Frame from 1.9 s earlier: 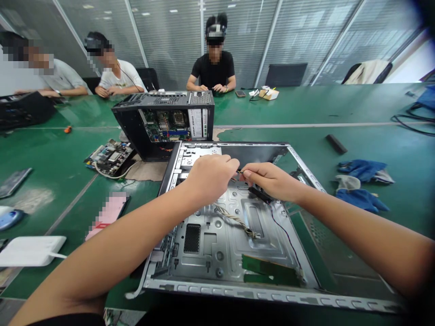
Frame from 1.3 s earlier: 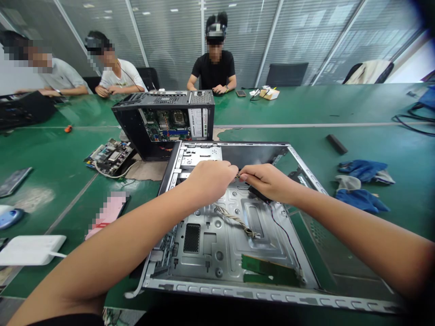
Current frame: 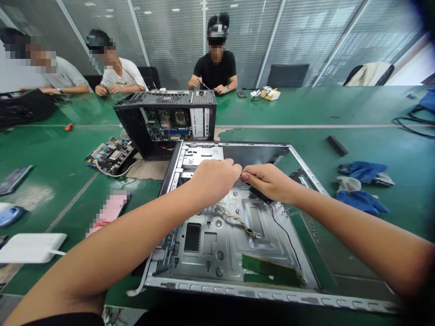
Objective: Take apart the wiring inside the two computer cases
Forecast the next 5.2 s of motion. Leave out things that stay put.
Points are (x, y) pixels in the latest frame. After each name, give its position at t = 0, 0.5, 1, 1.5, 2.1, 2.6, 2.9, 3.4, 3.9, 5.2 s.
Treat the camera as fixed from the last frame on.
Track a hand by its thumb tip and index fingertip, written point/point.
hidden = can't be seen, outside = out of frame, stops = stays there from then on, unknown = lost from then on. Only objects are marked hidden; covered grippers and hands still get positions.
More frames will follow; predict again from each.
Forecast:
left hand: (227, 175)/(229, 178) (233, 170)/(231, 171) (232, 174)/(229, 178) (233, 178)/(227, 178) (225, 177)/(224, 178) (225, 181)/(224, 182) (220, 183)/(223, 186) (225, 183)/(225, 184) (222, 179)/(227, 180) (226, 177)/(225, 181)

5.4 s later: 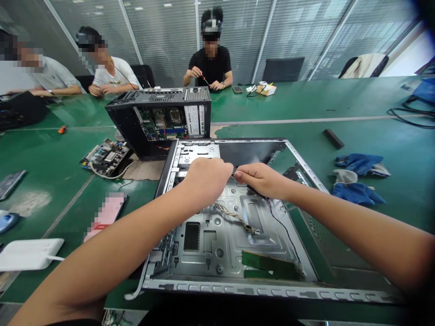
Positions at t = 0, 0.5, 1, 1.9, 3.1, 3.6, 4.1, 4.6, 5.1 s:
left hand: (220, 176)/(220, 178) (217, 173)/(222, 177) (223, 172)/(226, 173) (226, 170)/(224, 170) (226, 169)/(228, 172) (225, 168)/(225, 172) (225, 169)/(227, 170) (223, 167)/(226, 168) (223, 163)/(220, 166)
right hand: (233, 173)/(243, 185) (235, 172)/(241, 184) (234, 170)/(241, 183) (236, 170)/(237, 181) (235, 171)/(241, 182) (236, 170)/(235, 177) (236, 170)/(232, 176) (234, 170)/(233, 175) (233, 170)/(233, 172)

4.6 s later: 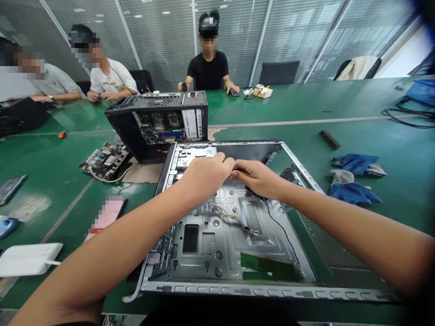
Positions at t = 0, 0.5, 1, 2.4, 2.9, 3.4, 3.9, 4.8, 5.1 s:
right hand: (231, 172)/(229, 176) (229, 172)/(230, 174) (233, 164)/(233, 168) (232, 171)/(234, 179) (230, 175)/(236, 187) (231, 171)/(238, 183) stops

